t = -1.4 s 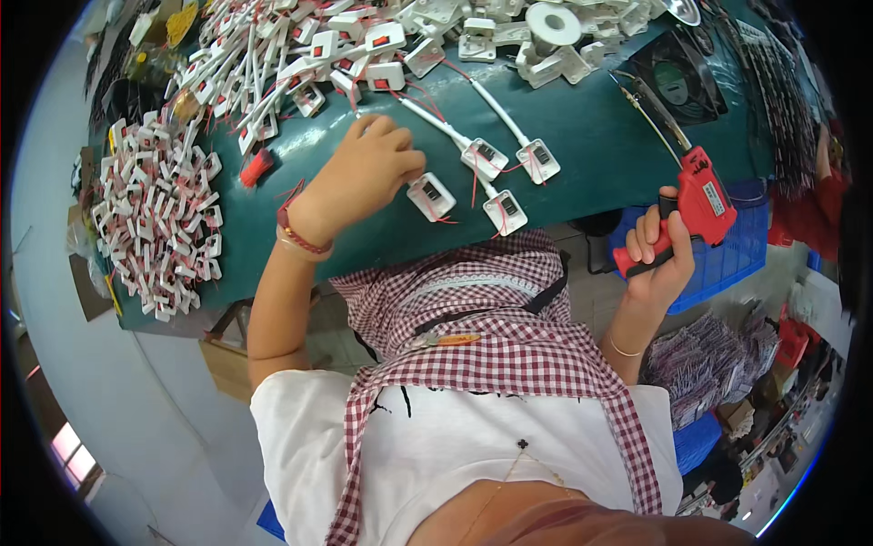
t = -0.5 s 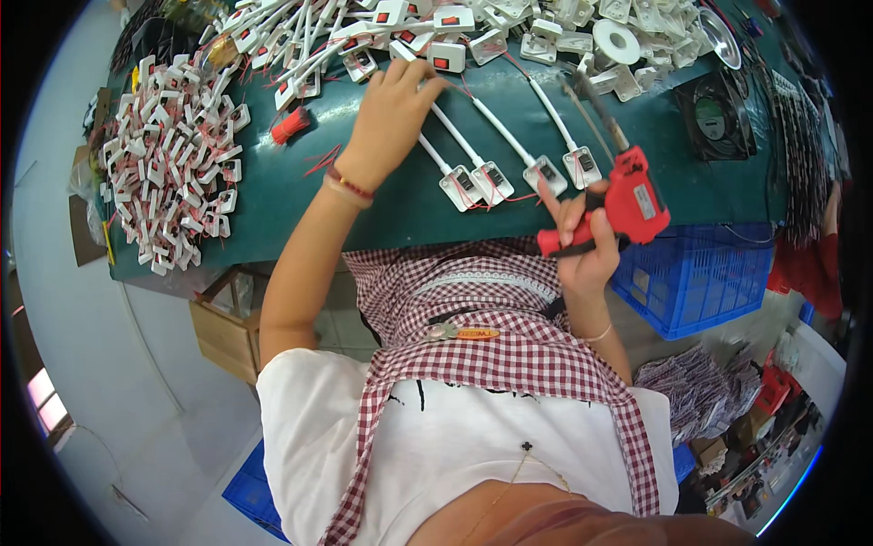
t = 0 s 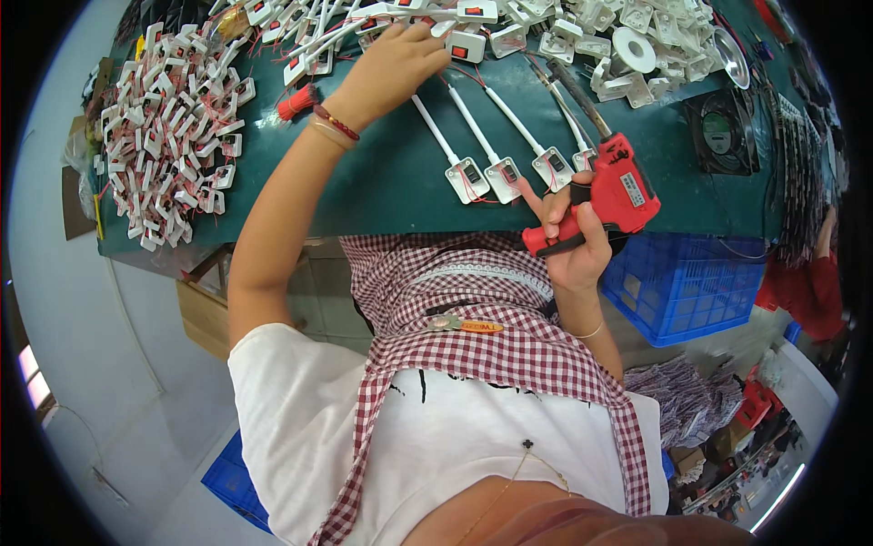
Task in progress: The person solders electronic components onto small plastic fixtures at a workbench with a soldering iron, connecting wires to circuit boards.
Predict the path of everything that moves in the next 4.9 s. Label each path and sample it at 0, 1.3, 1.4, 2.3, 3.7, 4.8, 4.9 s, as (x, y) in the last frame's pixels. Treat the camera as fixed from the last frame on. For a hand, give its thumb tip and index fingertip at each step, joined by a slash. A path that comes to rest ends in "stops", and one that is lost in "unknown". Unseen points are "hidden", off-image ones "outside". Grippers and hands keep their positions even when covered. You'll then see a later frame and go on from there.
red soldering gun: (619, 187) (664, 213) (662, 217) (629, 222) (648, 214) (684, 207) (685, 202)
white switch housing with stem: (468, 180) (479, 183) (478, 184) (477, 185) (473, 185) (405, 173) (405, 173)
left hand: (428, 66)/(437, 64) (479, 218)/(477, 212) (470, 202)/(467, 198) (466, 190)/(459, 191) (466, 192)/(460, 190) (494, 179)/(494, 172) (498, 178)/(495, 169)
right hand: (587, 206)/(578, 175) (635, 237)/(623, 201) (632, 243)/(620, 207) (599, 261)/(599, 245) (618, 255)/(613, 233) (660, 235)/(643, 212) (662, 230)/(643, 207)

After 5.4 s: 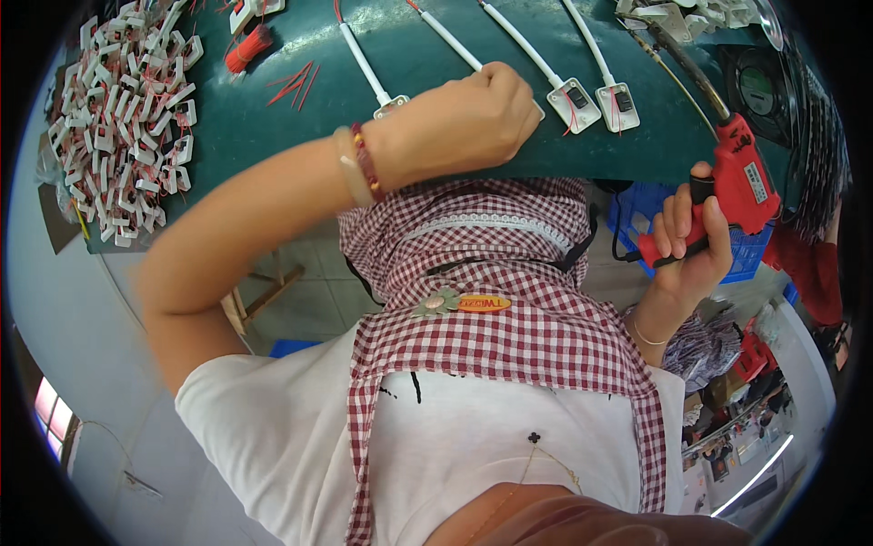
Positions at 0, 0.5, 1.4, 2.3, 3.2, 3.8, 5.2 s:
red soldering gun: (742, 175) (733, 172) (712, 221) (682, 215) (692, 208) (735, 196) (742, 234)
white switch housing with stem: (535, 112) (511, 123) hidden (499, 132) (503, 130) (503, 129) (443, 112)
white switch housing with stem: (574, 105) (574, 105) (574, 105) (574, 105) (574, 105) (574, 105) (550, 132)
left hand: (492, 115)/(494, 103) (496, 127)/(497, 115) (463, 122)/(470, 116) (487, 127)/(487, 119) (491, 128)/(491, 120) (485, 127)/(486, 118) (539, 128)/(539, 123)
right hand: (716, 200)/(694, 161) (706, 199)/(684, 161) (677, 254)/(665, 215) (646, 252)/(637, 226) (660, 249)/(645, 222) (704, 226)/(685, 200) (711, 259)/(697, 223)

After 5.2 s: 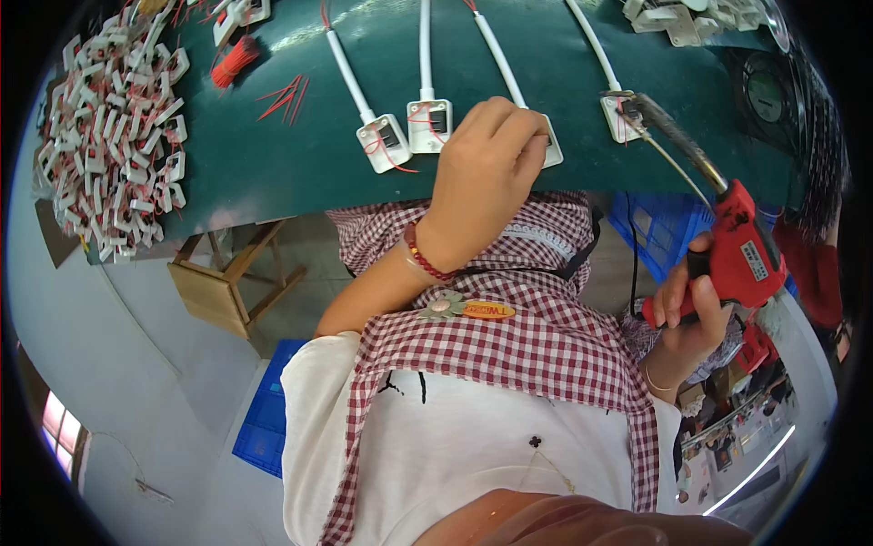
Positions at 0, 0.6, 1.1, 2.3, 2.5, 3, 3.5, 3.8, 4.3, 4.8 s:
red soldering gun: (743, 250) (724, 253) (719, 255) (716, 250) (717, 250) (748, 252) (776, 272) (770, 267) (763, 265) (739, 276)
white switch housing with stem: (547, 142) (551, 142) (555, 140) (557, 141) (557, 141) (560, 147) (490, 131) stops
white switch housing with stem: (623, 116) (623, 116) (623, 116) (623, 116) (623, 116) (623, 116) (600, 140) (584, 155) (575, 160) (573, 155)
left hand: (535, 137)/(535, 133) (535, 146)/(539, 137) (536, 137)/(538, 130) (540, 139)/(543, 132) (539, 138)/(541, 132) (553, 173)/(557, 126) (605, 141)/(624, 131) (578, 160)/(580, 153) (577, 149)/(575, 136) (559, 148)/(564, 141)
right hand: (710, 275)/(697, 235) (689, 283)/(678, 246) (684, 284)/(674, 249) (680, 284)/(670, 249) (680, 282)/(671, 248) (716, 276)/(706, 241) (745, 290)/(741, 249) (742, 281)/(737, 244) (732, 281)/(726, 244) (711, 299)/(703, 263)

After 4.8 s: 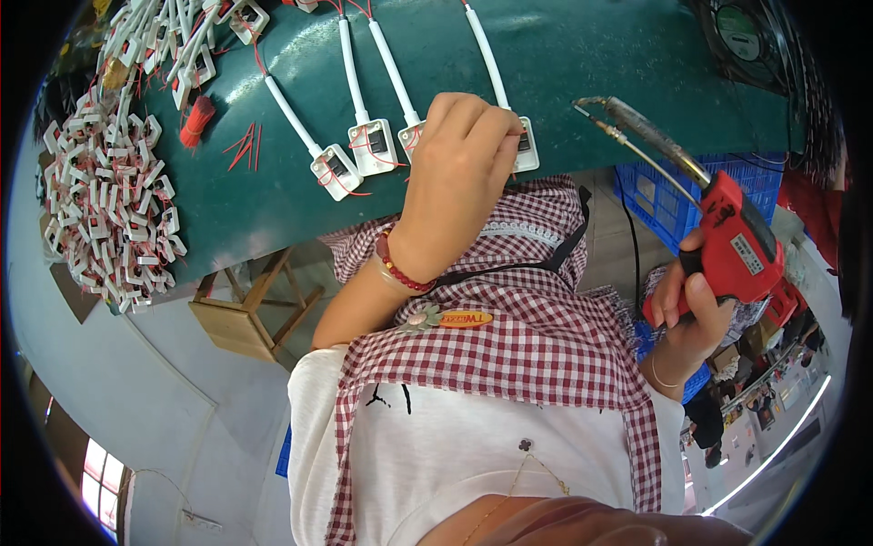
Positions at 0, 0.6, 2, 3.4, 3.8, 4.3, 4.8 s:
red soldering gun: (737, 242) (706, 236) (715, 231) (736, 200) (731, 210) (630, 190) (616, 188)
white switch housing with stem: (336, 172) (336, 172) (336, 172) (336, 172) (336, 172) (366, 162) (368, 163)
short red wire: hidden hidden hidden (276, 154) (314, 159) (360, 175) (363, 173)
left hand: (508, 139)/(511, 130) (510, 138)/(509, 133) (508, 140)/(506, 134) (273, 156)/(265, 152) (317, 160)/(311, 155) (365, 171)/(356, 174) (364, 170)/(358, 170)
right hand: (705, 275)/(694, 232) (674, 276)/(659, 242) (683, 271)/(665, 237) (704, 242)/(687, 196) (693, 253)/(674, 203) (590, 257)/(582, 215) (574, 254)/(570, 215)

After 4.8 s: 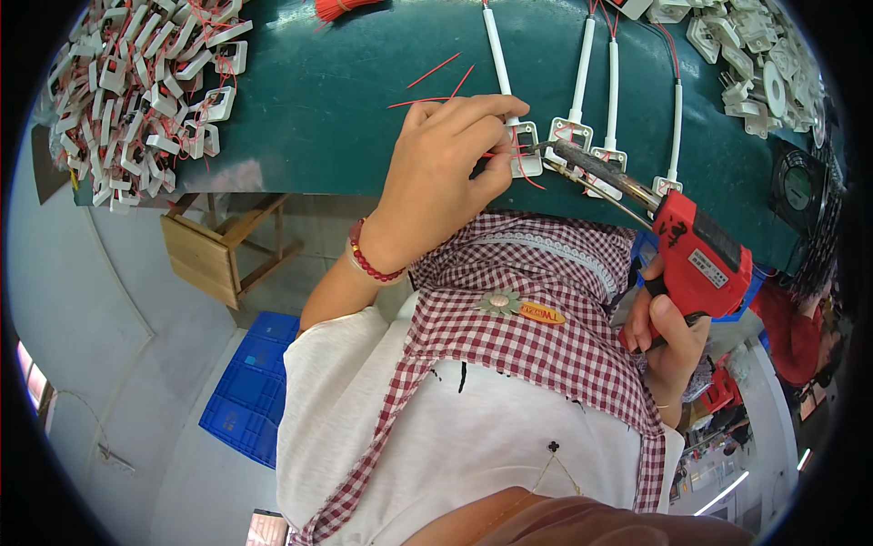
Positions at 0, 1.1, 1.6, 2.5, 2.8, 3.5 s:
red soldering gun: (700, 257) (709, 262) (711, 260) (727, 280) (717, 277) (713, 275)
left hand: (494, 152)/(493, 150) (502, 157)/(501, 155) (497, 164)/(490, 161) (554, 143)/(560, 137) (549, 147)/(553, 143) (550, 148)/(555, 146)
right hand: (665, 293)/(652, 263) (672, 301)/(659, 263) (673, 297)/(661, 261) (696, 307)/(683, 273) (687, 309)/(674, 276) (679, 305)/(667, 279)

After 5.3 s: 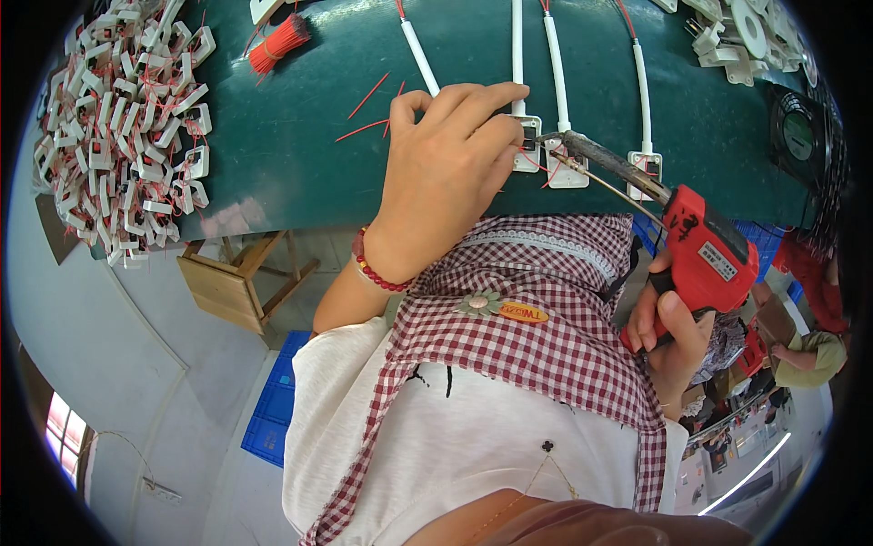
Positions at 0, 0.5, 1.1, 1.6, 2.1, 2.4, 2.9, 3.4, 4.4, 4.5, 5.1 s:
red soldering gun: (709, 251) (735, 266) (715, 273) (715, 275) (715, 276) (716, 275) (709, 276) (717, 275) (743, 281) (744, 284) (725, 294)
left hand: (505, 144)/(508, 139) (557, 154)/(559, 158) (550, 153)/(552, 154) (546, 154)/(553, 153) (548, 155)/(551, 153) (550, 155)/(552, 153) (548, 155)/(551, 153) (548, 153)/(552, 153) (495, 116)/(495, 106) (537, 139)/(541, 130) (605, 168)/(610, 166)
right hand: (674, 290)/(657, 259) (703, 298)/(690, 265) (685, 304)/(671, 277) (682, 305)/(671, 284) (681, 307)/(669, 280) (684, 307)/(672, 272) (677, 307)/(665, 279) (686, 307)/(672, 275) (711, 308)/(700, 273) (714, 310)/(703, 273) (695, 317)/(686, 289)

